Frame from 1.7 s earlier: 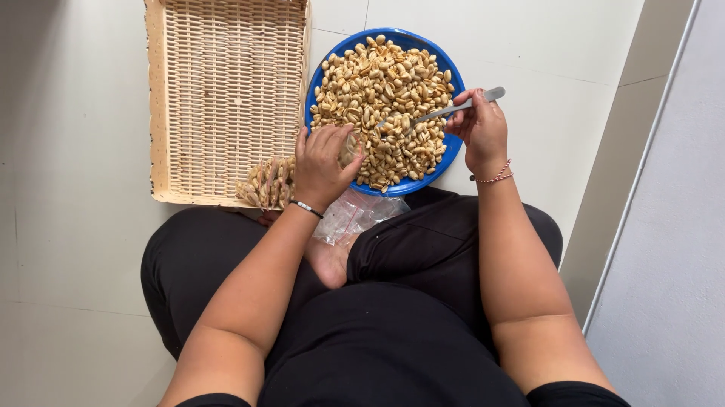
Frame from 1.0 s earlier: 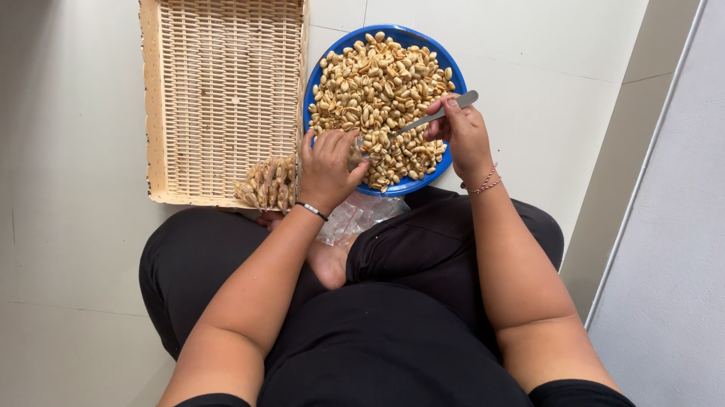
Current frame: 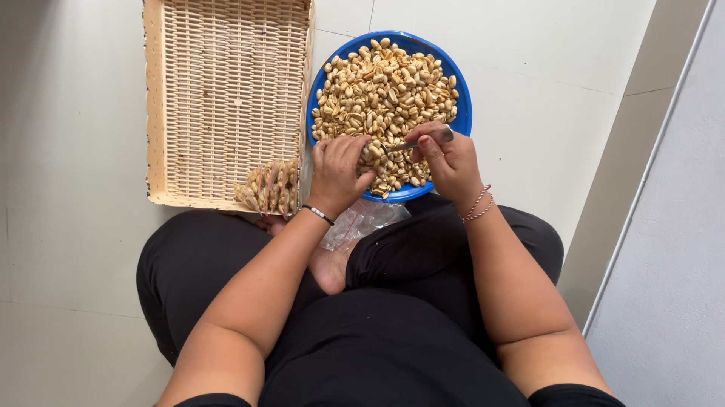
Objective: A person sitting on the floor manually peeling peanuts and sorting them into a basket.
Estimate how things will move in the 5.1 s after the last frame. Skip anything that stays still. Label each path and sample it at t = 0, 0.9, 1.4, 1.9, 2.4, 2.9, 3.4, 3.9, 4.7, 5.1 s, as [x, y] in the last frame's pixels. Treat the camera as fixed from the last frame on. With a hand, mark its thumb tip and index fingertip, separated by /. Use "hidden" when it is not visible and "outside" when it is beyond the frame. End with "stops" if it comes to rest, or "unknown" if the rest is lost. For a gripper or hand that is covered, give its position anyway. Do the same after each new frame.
metal spoon: [406, 145] [401, 156] [402, 166] [392, 163] [453, 114] [453, 115] [445, 119] [425, 138] [428, 142] [421, 151]
right hand: [421, 137]/[405, 143] [409, 163]/[397, 154] [418, 177]/[404, 169] [400, 169]/[387, 163] [475, 97]/[457, 110] [491, 96]/[465, 108] [494, 95]/[462, 107] [449, 127]/[426, 135] [461, 136]/[437, 141] [445, 151]/[424, 154]

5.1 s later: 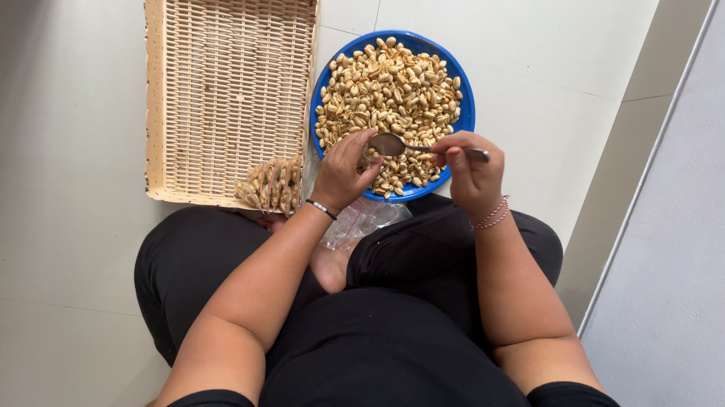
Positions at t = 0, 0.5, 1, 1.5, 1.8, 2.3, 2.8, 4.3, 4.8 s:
metal spoon: [427, 149] [420, 155] [464, 124] [418, 163] stops
left hand: [380, 161]/[375, 128] [381, 162]/[373, 130] [379, 167]/[369, 124] [383, 171]/[374, 132] [385, 165]/[376, 125] [367, 145]/[365, 141] [363, 149]/[364, 143] [363, 140]/[363, 143] [361, 139]/[359, 139]
right hand: [454, 149]/[432, 152] [446, 162]/[424, 160] [469, 123]/[462, 128] [411, 188]/[407, 181] [383, 149]/[380, 145] [373, 153]/[374, 142] [372, 155]/[372, 136] [378, 138]/[375, 145] [377, 141]/[377, 141]

